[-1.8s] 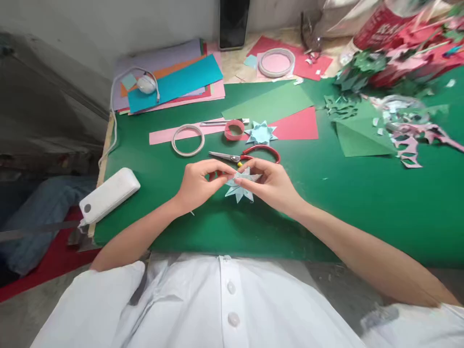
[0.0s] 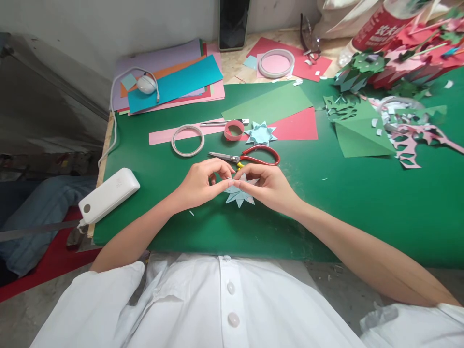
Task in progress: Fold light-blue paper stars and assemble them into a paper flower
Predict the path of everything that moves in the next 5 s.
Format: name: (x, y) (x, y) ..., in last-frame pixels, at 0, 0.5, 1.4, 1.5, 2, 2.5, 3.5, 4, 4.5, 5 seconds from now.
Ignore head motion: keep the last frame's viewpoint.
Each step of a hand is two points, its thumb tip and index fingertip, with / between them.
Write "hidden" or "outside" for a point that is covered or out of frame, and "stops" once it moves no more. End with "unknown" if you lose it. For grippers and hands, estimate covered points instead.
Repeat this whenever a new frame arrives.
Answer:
thin white tape roll: (188, 140) (188, 140) (193, 131) (200, 133) (214, 141) (220, 147) (212, 142) (184, 140) stops
scissors with red and yellow handles: (245, 159) (245, 159) (248, 159) (254, 161) (263, 156) (258, 158) (255, 158) (246, 160) stops
left hand: (233, 181)/(229, 183) (229, 176)/(230, 172) (198, 151)/(200, 149) (204, 152)/(204, 149) (218, 160)/(217, 136) (224, 167)/(224, 158) (206, 157)/(210, 167) (193, 152)/(203, 149) (222, 199)/(230, 188) (224, 191)/(229, 181)
right hand: (229, 184)/(236, 183) (233, 183)/(236, 189) (261, 167)/(254, 158) (262, 163)/(256, 157) (241, 169)/(260, 149) (243, 165)/(262, 147) (252, 157)/(264, 155) (252, 165)/(251, 158) (249, 166)/(245, 156) (234, 189)/(239, 186)

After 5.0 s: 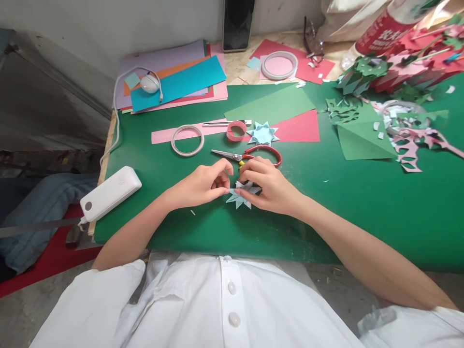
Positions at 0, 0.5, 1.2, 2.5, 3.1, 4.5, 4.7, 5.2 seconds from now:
left hand: (226, 191)/(231, 181) (234, 180)/(225, 168) (233, 177)/(235, 180) (235, 175)/(234, 177) (236, 175)/(237, 176) (236, 184)/(231, 181) (237, 181)/(231, 182) (235, 177)/(234, 171)
right hand: (235, 189)/(241, 186) (234, 187)/(242, 181) (235, 178)/(245, 177) (234, 180)/(244, 178) (237, 176)/(245, 179) (232, 186)/(243, 186) (233, 185)/(242, 186) (235, 183)/(243, 185)

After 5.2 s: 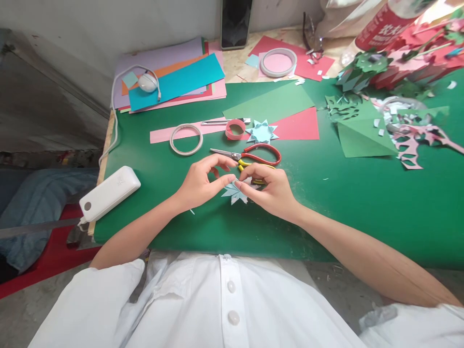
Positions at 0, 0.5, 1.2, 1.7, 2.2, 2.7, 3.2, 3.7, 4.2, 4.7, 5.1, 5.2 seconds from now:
light-blue folded paper star: (237, 190) (231, 184) (234, 187) (234, 187) (234, 187) (234, 187) (234, 187) (234, 187) (234, 187) (234, 187) (235, 181) (237, 178)
thin white tape roll: (186, 139) (186, 139) (187, 138) (201, 131) (210, 139) (220, 145) (220, 143) (218, 143) (188, 134) (189, 139) stops
scissors with red and yellow handles: (245, 158) (245, 158) (246, 158) (258, 147) (262, 158) (257, 159) (256, 160) (254, 161) (258, 151) (248, 156) stops
left hand: (234, 176)/(233, 170) (232, 178)/(226, 175) (189, 156)/(194, 149) (202, 149)/(203, 146) (217, 157)/(216, 139) (223, 166)/(227, 159) (222, 164)/(223, 164) (217, 163)/(220, 167) (190, 151)/(201, 154) (220, 172)/(222, 163) (225, 171)/(222, 165) (225, 167)/(219, 162)
right hand: (234, 181)/(242, 184) (240, 177)/(246, 183) (258, 169)/(249, 155) (261, 159)/(263, 150) (241, 173)/(262, 152) (244, 166)/(260, 150) (244, 166)/(263, 154) (245, 166)/(264, 160) (254, 154)/(271, 149) (253, 162)/(253, 153) (255, 161)/(248, 155) (255, 159)/(248, 156)

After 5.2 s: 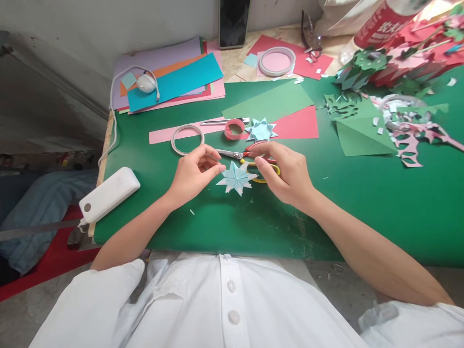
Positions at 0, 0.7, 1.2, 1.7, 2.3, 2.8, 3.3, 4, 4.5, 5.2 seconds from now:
light-blue folded paper star: (236, 178) (244, 180) (241, 186) (240, 187) (240, 187) (240, 187) (239, 188) (234, 195) (231, 195) (226, 193)
left hand: (225, 167)/(218, 162) (229, 168)/(232, 173) (232, 175)/(236, 178) (231, 174)/(235, 177) (230, 173)/(233, 178) (231, 175)/(231, 175) (233, 178)/(230, 181) (236, 176)/(229, 183) (232, 187)/(227, 189) (186, 150)/(195, 153)
right hand: (255, 158)/(247, 156) (236, 173)/(244, 169) (229, 182)/(239, 176) (230, 181)/(238, 177) (229, 183)/(237, 177) (235, 182)/(239, 180) (237, 184)/(237, 184) (231, 184)/(237, 186) (240, 175)/(242, 181) (262, 165)/(252, 153)

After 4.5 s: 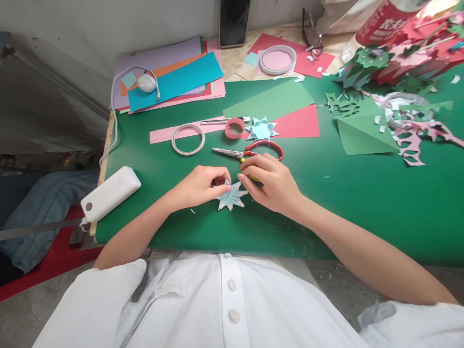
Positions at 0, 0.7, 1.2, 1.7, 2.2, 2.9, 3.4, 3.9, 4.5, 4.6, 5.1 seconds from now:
light-blue folded paper star: (231, 194) (226, 192) (226, 192) (226, 192) (226, 192) (226, 192) (226, 192) (226, 192) (230, 190) (234, 187) (239, 180)
thin white tape roll: (188, 139) (188, 137) (209, 137) (214, 145) (220, 144) (218, 145) (202, 135) (185, 140) stops
scissors with red and yellow handles: (246, 156) (248, 156) (262, 155) (256, 155) (254, 157) (252, 158) (254, 155) (248, 154) stops
left hand: (232, 187)/(228, 189) (186, 150)/(196, 152) (211, 153)/(213, 139) (218, 161)/(226, 154) (224, 164)/(227, 162) (223, 160)/(223, 163) (202, 152)/(209, 158) (211, 160)/(213, 145) (226, 174)/(224, 164) (228, 173)/(226, 160) (231, 167)/(230, 170)
right hand: (240, 174)/(242, 181) (263, 165)/(253, 152) (246, 164)/(261, 150) (246, 162)/(259, 144) (247, 159)/(260, 150) (244, 161)/(262, 154) (250, 156)/(263, 151) (253, 161)/(255, 150) (254, 161)/(249, 155) (245, 170)/(241, 164) (231, 178)/(239, 170)

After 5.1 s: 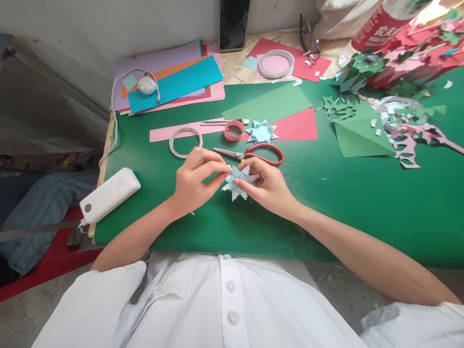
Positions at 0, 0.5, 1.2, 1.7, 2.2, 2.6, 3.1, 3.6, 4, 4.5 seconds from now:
light-blue folded paper star: (239, 182) (236, 186) (237, 186) (237, 190) (235, 191) (238, 188) (234, 186) (265, 153) (297, 139) (293, 135)
left hand: (231, 168)/(230, 172) (231, 174)/(233, 174) (229, 175)/(232, 175) (233, 179)/(232, 160) (229, 177)/(226, 183) (233, 178)/(228, 177) (228, 172)/(224, 178) (225, 165)/(227, 166) (225, 168)/(226, 170) (225, 169)/(226, 171)
right hand: (231, 180)/(238, 172) (227, 186)/(239, 178) (228, 184)/(238, 178) (232, 186)/(238, 183) (231, 188)/(234, 183) (232, 185)/(237, 178) (235, 180)/(249, 175) (278, 139)/(282, 143) (309, 124)/(309, 126) (305, 122)/(314, 123)

